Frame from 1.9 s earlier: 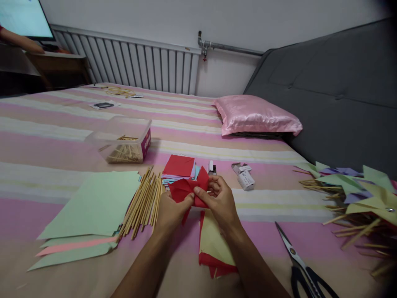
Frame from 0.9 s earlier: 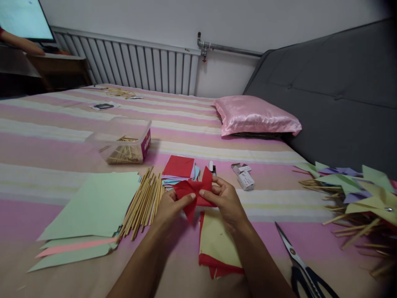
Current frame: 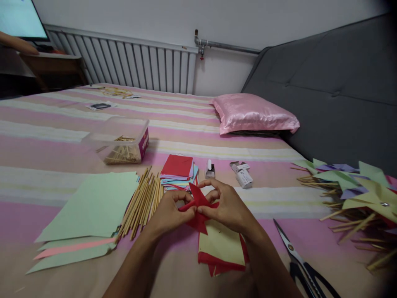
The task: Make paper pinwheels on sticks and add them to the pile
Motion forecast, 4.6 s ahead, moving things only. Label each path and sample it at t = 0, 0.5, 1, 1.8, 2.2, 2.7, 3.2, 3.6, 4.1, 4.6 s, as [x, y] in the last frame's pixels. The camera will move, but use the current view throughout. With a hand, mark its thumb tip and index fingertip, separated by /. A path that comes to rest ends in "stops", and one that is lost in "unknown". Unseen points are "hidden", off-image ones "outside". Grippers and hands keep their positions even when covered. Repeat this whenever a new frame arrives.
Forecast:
red paper pinwheel: [197, 206] [181, 194] [176, 190] [182, 185] [184, 184] [188, 183] [186, 185] [188, 188] [192, 189] [194, 198]
left hand: [194, 208]/[197, 211] [181, 189]/[178, 190] [174, 184]/[173, 183] [182, 187]/[179, 188] [186, 188]/[183, 190] [189, 189]/[185, 191] [189, 190]/[185, 192] [189, 191]/[187, 191] [194, 193]/[188, 197] [195, 196]/[190, 199]
right hand: [200, 208]/[197, 189] [208, 186]/[208, 175] [184, 211]/[172, 200] [186, 193]/[189, 198] [189, 191]/[194, 198] [191, 188]/[197, 199] [191, 190]/[196, 202] [191, 191]/[202, 181] [192, 192]/[196, 181] [202, 182]/[202, 174]

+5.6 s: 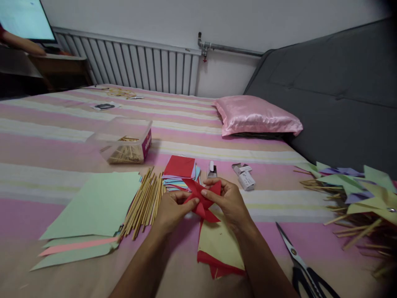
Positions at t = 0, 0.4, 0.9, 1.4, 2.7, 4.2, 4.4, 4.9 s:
red paper pinwheel: [201, 199] [201, 199] [177, 183] [163, 176] [167, 176] [175, 179] [181, 183] [189, 186]
small open thumbtack box: [212, 170] [212, 170] [212, 170] [212, 170] [211, 187] [220, 173] stops
silver thumbtack: hidden hidden hidden hidden hidden [226, 193] [221, 184] [217, 187]
left hand: [202, 201]/[201, 202] [201, 200]/[200, 202] [176, 183]/[175, 182] [162, 178]/[159, 178] [166, 178]/[163, 178] [177, 180]/[173, 179] [181, 183]/[177, 182] [191, 189]/[187, 191]
right hand: [202, 191]/[205, 184] [201, 194]/[204, 184] [218, 179]/[219, 174] [237, 193]/[229, 187] [216, 186]/[211, 185] [232, 194]/[226, 192] [225, 186]/[222, 184] [200, 201]/[199, 198]

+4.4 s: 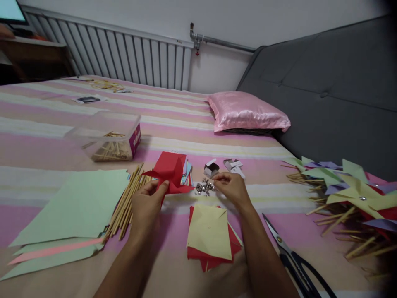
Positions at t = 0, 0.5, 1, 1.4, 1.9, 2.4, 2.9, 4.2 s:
red paper pinwheel: [169, 180] [178, 183] [178, 185] [179, 185] [183, 186] [186, 186] stops
silver thumbtack: [212, 180] [206, 184] [198, 189] [199, 190] hidden hidden hidden hidden
left hand: [170, 181]/[166, 180] [179, 187]/[175, 189] [184, 189]/[180, 191] [184, 189]/[181, 193] [183, 190]/[182, 190] [183, 191]/[183, 190] [185, 193]/[185, 191] [136, 200]/[135, 204]
right hand: [215, 183]/[212, 181] [187, 199]/[187, 196] [187, 193]/[185, 193] [188, 191]/[186, 192] [186, 191]/[190, 191] [184, 192]/[183, 185] stops

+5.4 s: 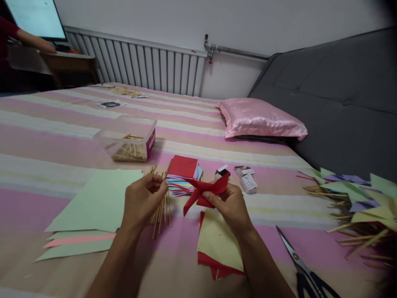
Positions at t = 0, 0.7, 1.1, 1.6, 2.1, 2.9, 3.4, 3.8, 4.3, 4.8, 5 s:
red paper pinwheel: [205, 191] [201, 203] [201, 201] [201, 201] [201, 201] [203, 206] [203, 206] [204, 206] [216, 182] [205, 171] [205, 171]
wooden stick: [163, 181] [193, 193] [198, 192] [198, 193] [198, 193] [191, 196] [192, 195] [192, 198] [193, 191] [186, 184] [186, 184]
left hand: [167, 184]/[165, 185] [185, 200]/[187, 196] [183, 198]/[186, 197] [183, 198]/[185, 198] [183, 198]/[185, 198] [185, 204]/[184, 199] [184, 203]/[185, 200] [186, 205]/[186, 204] [192, 195]/[194, 200] [185, 187]/[185, 194] [185, 188]/[185, 194]
right hand: [203, 193]/[202, 189] [209, 200]/[206, 198] [208, 200]/[205, 199] [209, 199]/[205, 198] [207, 201]/[205, 199] [207, 204]/[208, 203] [209, 202]/[209, 202] [211, 201]/[212, 203] [215, 184]/[219, 175] [219, 179]/[219, 179] [220, 178]/[221, 186]

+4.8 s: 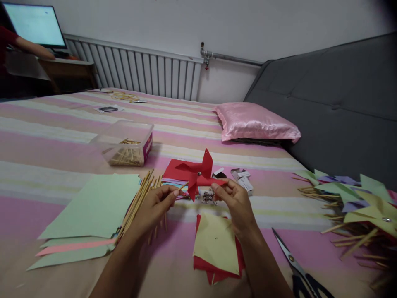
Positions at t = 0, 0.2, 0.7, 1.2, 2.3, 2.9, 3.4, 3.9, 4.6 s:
red paper pinwheel: [200, 175] [200, 175] [203, 177] [207, 183] [202, 174] [198, 170] [198, 169] [197, 166] [189, 164]
silver thumbtack: [199, 174] [199, 174] [203, 177] [208, 183] [202, 174] [198, 169] [198, 169] [197, 166] [189, 164]
wooden stick: [182, 188] [182, 188] [185, 189] [184, 198] [183, 190] [181, 187] [181, 186] [184, 187] [191, 186]
left hand: [180, 191]/[181, 198] [181, 192]/[181, 198] [183, 193]/[184, 199] [187, 197]/[184, 206] [182, 194]/[182, 201] [181, 191]/[180, 198] [181, 190]/[179, 197] [186, 191]/[187, 194] [194, 193]/[197, 192]
right hand: [213, 183]/[214, 182] [214, 182]/[216, 189] [215, 182]/[213, 187] [226, 176]/[226, 183] [220, 177]/[220, 186] [213, 181]/[213, 179] [205, 188]/[204, 193] [215, 179]/[212, 184] [190, 206]/[190, 204]

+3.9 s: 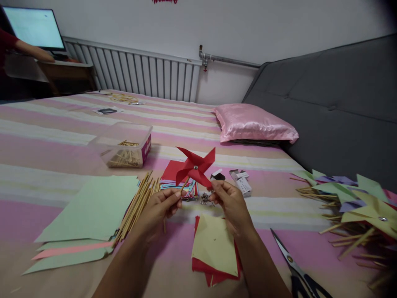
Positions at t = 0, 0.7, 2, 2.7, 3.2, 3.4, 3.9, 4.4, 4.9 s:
red paper pinwheel: [195, 167] [188, 165] [183, 172] [184, 171] [186, 171] [184, 172] [175, 182] [172, 188] [170, 188]
silver thumbtack: [195, 167] [188, 165] [183, 172] [184, 171] [186, 171] [184, 172] [175, 182] hidden hidden
wooden stick: [182, 188] [189, 188] [189, 203] [189, 201] [189, 201] [188, 201] [185, 209] [183, 212] [182, 213]
left hand: [184, 193]/[185, 195] [192, 194]/[195, 193] [162, 184]/[159, 184] [190, 195]/[184, 200] [173, 187]/[169, 188] [168, 186]/[166, 187] [166, 184]/[166, 180] [174, 189]/[172, 185] [173, 189]/[171, 184]
right hand: [213, 180]/[210, 185] [188, 207]/[188, 205] [187, 217]/[188, 217] [187, 217]/[188, 216] [185, 216]/[188, 216] [184, 218]/[187, 218] [187, 228]/[187, 228] [187, 232]/[186, 231] [186, 232]/[185, 231]

